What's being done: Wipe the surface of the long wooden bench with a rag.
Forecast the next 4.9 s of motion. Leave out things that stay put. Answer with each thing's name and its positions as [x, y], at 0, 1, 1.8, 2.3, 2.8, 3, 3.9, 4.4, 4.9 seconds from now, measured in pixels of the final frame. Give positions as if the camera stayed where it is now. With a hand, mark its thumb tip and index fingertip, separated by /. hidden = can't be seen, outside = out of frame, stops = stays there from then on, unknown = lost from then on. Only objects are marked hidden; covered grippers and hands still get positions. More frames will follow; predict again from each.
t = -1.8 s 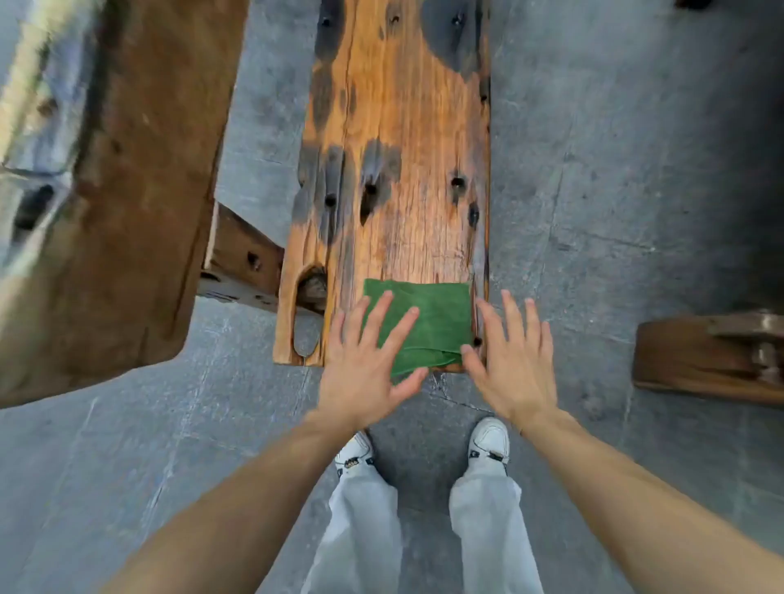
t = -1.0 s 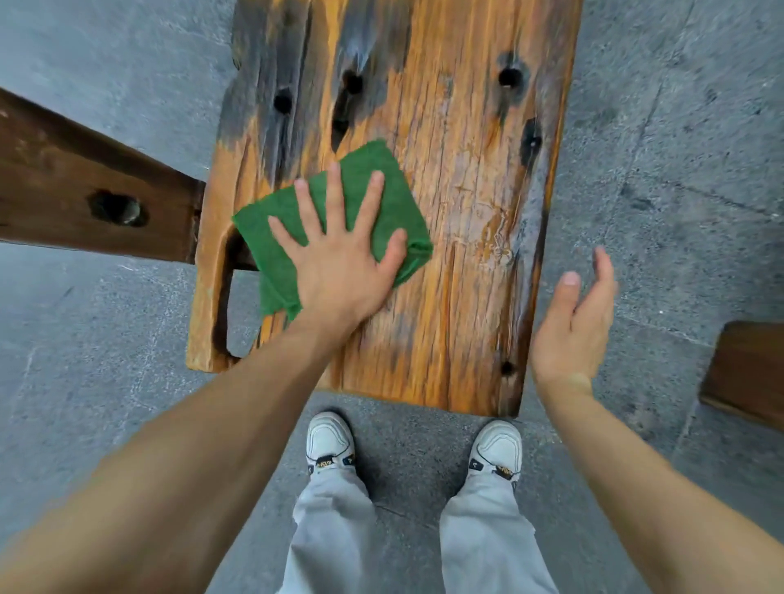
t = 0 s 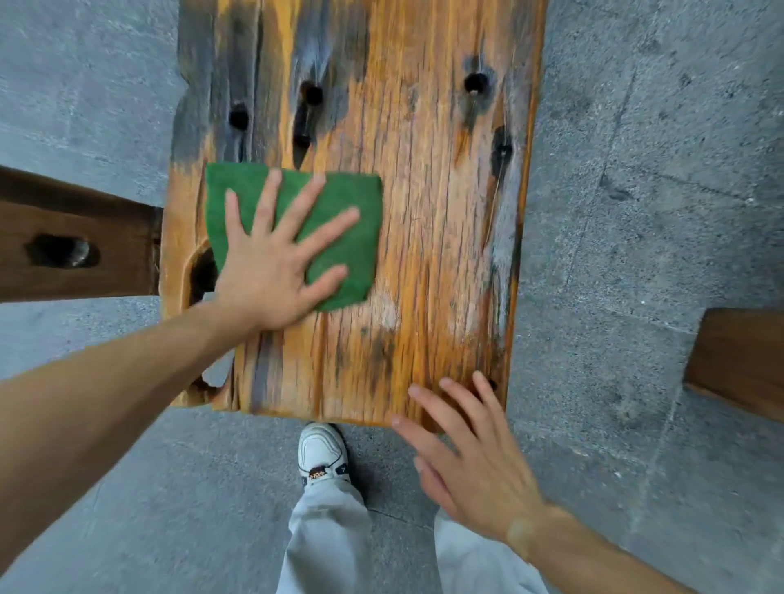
green cleaning rag: [298, 235] [513, 152] [432, 122] [350, 177] [324, 348] [328, 181] [450, 7] outside outside
left hand: [350, 270]/[360, 211] [572, 219]/[606, 181] [502, 63]/[502, 2] [421, 154]/[404, 101] [360, 362]/[387, 321] [367, 156]/[360, 105] [472, 24]/outside outside outside
right hand: [422, 453]/[396, 412] [389, 331]/[393, 295] [390, 329]/[384, 266] [490, 262]/[492, 242] [528, 207]/[543, 165] [496, 246]/[515, 199] [400, 187]/[409, 128] [399, 188]/[407, 124] [398, 178]/[411, 122]

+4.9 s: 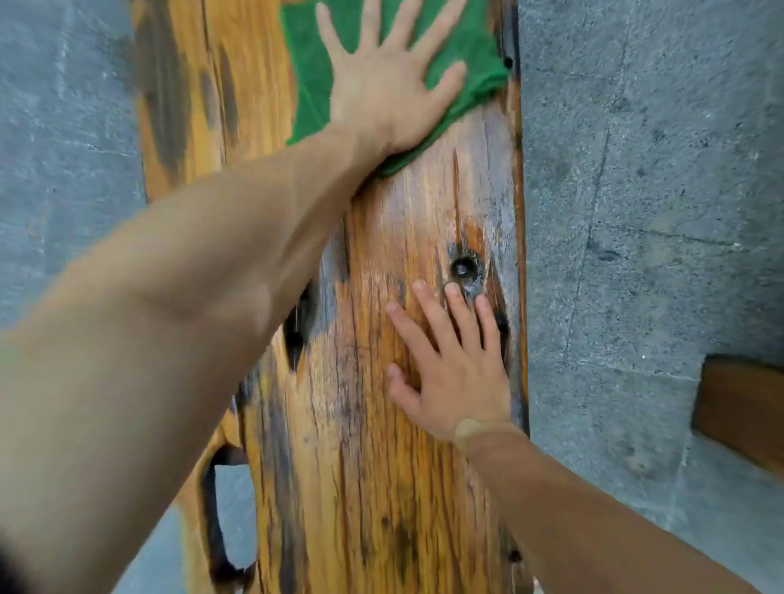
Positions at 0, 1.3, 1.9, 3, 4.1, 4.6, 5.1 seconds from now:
green cleaning rag: [386, 67] outside outside [468, 319] outside outside outside
left hand: [465, 97]/[462, 39] outside [431, 30]/outside [529, 313]/[531, 249] outside outside outside
right hand: [395, 363]/[400, 301] [412, 138]/[417, 88] [409, 156]/[399, 119] outside outside outside outside

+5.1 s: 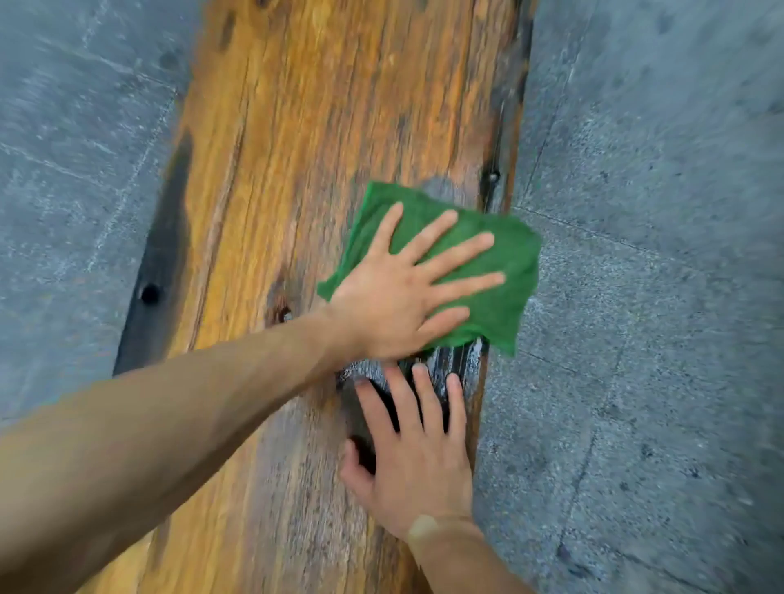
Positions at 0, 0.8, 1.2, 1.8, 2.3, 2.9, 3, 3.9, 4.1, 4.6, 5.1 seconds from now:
green cleaning rag: [435, 263] [321, 193] [402, 400] [391, 186] [288, 206] [259, 43] outside [430, 202] outside [451, 216] [301, 89]
left hand: [458, 299]/[490, 261] [369, 201]/[352, 173] [436, 434]/[439, 366] [434, 191]/[422, 142] [334, 192]/[322, 145] [316, 29]/outside outside [483, 215]/[497, 157] outside [521, 223]/[514, 174] [355, 95]/[322, 77]
right hand: [356, 443]/[370, 382] [356, 447]/[369, 384] [499, 267]/[496, 255] [501, 138]/[506, 114] [436, 147]/[455, 114] [432, 155]/[454, 118] [431, 158]/[452, 119] [631, 55]/[636, 52] [606, 35]/[611, 29] outside outside

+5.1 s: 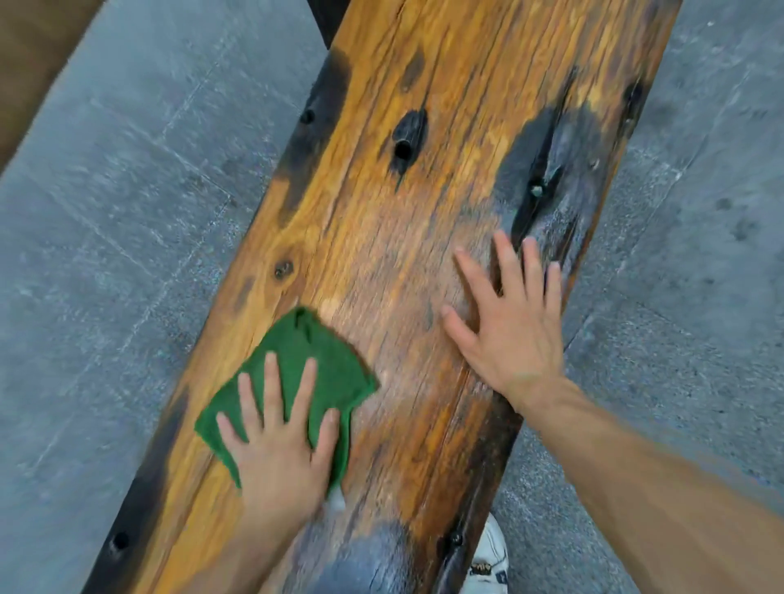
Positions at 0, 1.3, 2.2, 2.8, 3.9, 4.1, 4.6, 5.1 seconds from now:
green cleaning rag: [288, 398] [371, 121] [552, 122] [447, 462] [411, 23] [490, 4] [445, 37] outside
left hand: [338, 415]/[318, 365] [399, 138]/[408, 101] [569, 168]/[583, 120] [508, 502]/[520, 444] [451, 29]/outside [533, 14]/outside [480, 40]/outside [536, 20]/outside
right hand: [451, 308]/[468, 253] [445, 317]/[462, 262] [452, 310]/[473, 259] [634, 254]/[656, 230] [530, 128]/[553, 94] [531, 134]/[553, 92] [535, 133]/[549, 107] [536, 135]/[539, 109]

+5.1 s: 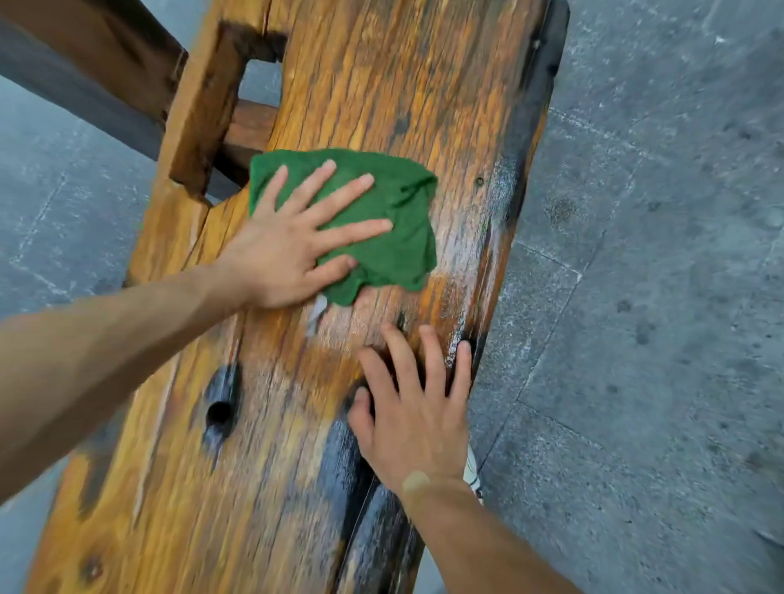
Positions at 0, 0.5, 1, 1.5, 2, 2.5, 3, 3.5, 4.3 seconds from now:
green cleaning rag: [347, 223] [392, 219] [456, 172] outside [468, 23] [403, 361] [454, 161] [379, 468] [216, 241]
left hand: [354, 253]/[390, 214] [384, 234]/[420, 196] [459, 204]/[490, 159] outside [498, 65]/[512, 30] [425, 422]/[456, 370] [519, 175]/[525, 124] [423, 531]/[434, 471] [266, 264]/[250, 223]
right hand: [367, 391]/[370, 354] [367, 396]/[367, 355] [370, 398]/[366, 357] [447, 166]/[459, 139] [446, 165]/[460, 142] [616, 134]/[613, 125] [575, 166]/[572, 155] [520, 164]/[517, 149] [433, 217]/[440, 160]

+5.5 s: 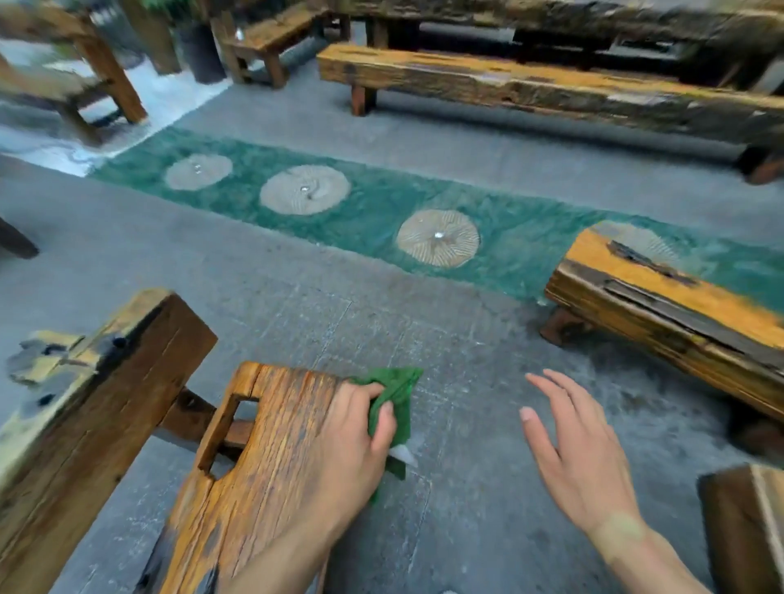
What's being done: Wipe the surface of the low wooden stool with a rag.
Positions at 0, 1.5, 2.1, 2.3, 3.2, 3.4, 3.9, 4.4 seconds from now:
green cleaning rag: [383, 416] [596, 125] [654, 120] [639, 150] [604, 248] [582, 267] [588, 273] [588, 280]
left hand: [387, 406]/[387, 396] [605, 109]/[599, 116] [667, 108]/[662, 112] [649, 141]/[646, 143] [616, 261]/[625, 259] [576, 269]/[591, 271] [586, 281]/[598, 287] [582, 287]/[592, 297]
right hand: [534, 412]/[534, 380] [710, 162]/[724, 157] [739, 155]/[749, 159] [715, 179]/[724, 186] [644, 277]/[651, 281] [651, 274]/[658, 278] [648, 280]/[656, 284] [627, 292]/[635, 297]

